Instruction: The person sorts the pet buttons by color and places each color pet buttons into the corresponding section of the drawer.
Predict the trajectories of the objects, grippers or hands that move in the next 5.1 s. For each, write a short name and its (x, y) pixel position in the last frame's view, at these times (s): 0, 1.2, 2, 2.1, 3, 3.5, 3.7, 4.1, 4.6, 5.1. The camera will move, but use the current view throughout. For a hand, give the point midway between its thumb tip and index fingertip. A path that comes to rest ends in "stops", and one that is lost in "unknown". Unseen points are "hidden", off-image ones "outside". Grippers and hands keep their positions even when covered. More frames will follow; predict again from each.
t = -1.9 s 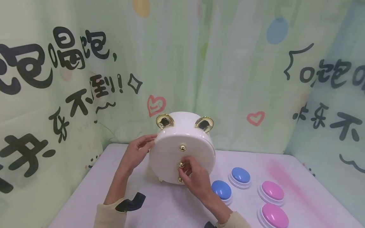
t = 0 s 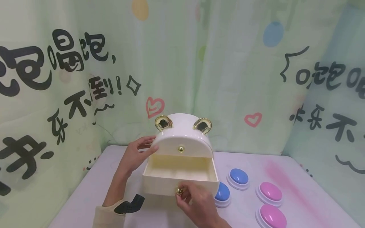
blue pet button with white base: (222, 193) (222, 193) (222, 193) (222, 193) (222, 194) (223, 193) (223, 193) (224, 191) (227, 180) (233, 171)
right hand: (184, 191) (199, 191) (219, 192) (225, 187) (223, 186) (220, 191) (220, 191) (222, 188) (229, 177) (236, 166)

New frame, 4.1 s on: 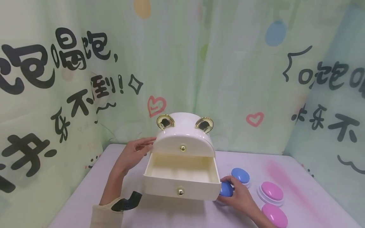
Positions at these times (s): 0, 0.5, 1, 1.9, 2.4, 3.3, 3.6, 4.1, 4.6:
blue pet button with white base: (225, 190) (229, 179) (234, 170) (234, 166) (223, 166) (204, 168) (203, 171) (199, 176) (199, 176)
right hand: (223, 188) (230, 176) (237, 166) (237, 165) (227, 166) (207, 168) (208, 167) (212, 166) (216, 166)

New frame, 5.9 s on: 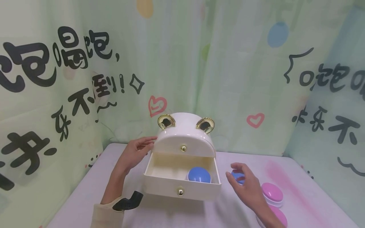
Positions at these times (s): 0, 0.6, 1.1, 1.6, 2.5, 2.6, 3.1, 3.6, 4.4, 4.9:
blue pet button with white base: (239, 178) (239, 178) (240, 178) (239, 177) (238, 177) (238, 177) (239, 177) (242, 174) (241, 170) (240, 168)
right hand: (232, 168) (237, 169) (241, 170) (242, 172) (241, 174) (240, 174) (241, 174) (245, 169) (245, 167) (244, 164)

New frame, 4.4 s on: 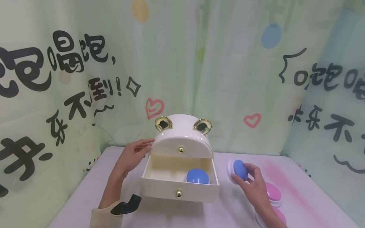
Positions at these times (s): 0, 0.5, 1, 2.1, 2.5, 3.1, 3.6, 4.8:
blue pet button with white base: (238, 170) (237, 168) (234, 164) (209, 165) (201, 166) (194, 169) (162, 171) (162, 171)
right hand: (243, 167) (241, 164) (238, 162) (215, 165) (206, 167) (198, 169) (198, 170) (200, 177)

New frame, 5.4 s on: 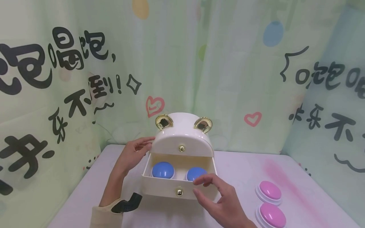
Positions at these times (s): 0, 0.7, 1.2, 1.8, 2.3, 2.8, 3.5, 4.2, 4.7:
white rectangular drawer with gold knob: (181, 179) (181, 179) (180, 179) (181, 178) (181, 174) (180, 169) (180, 166) stops
right hand: (199, 186) (187, 198) (183, 193) (183, 190) (183, 183) (183, 174) (183, 168) (183, 166) (183, 165)

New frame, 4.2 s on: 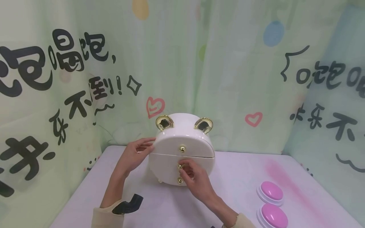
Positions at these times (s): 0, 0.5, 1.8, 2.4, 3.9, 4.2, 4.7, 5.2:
white half-round drawer with gold knob: (180, 180) (180, 180) (180, 180) (180, 180) (180, 183) (180, 185) (180, 190) (180, 194)
right hand: (184, 166) (184, 166) (183, 185) (184, 181) (184, 190) (184, 195) (182, 205) (182, 210)

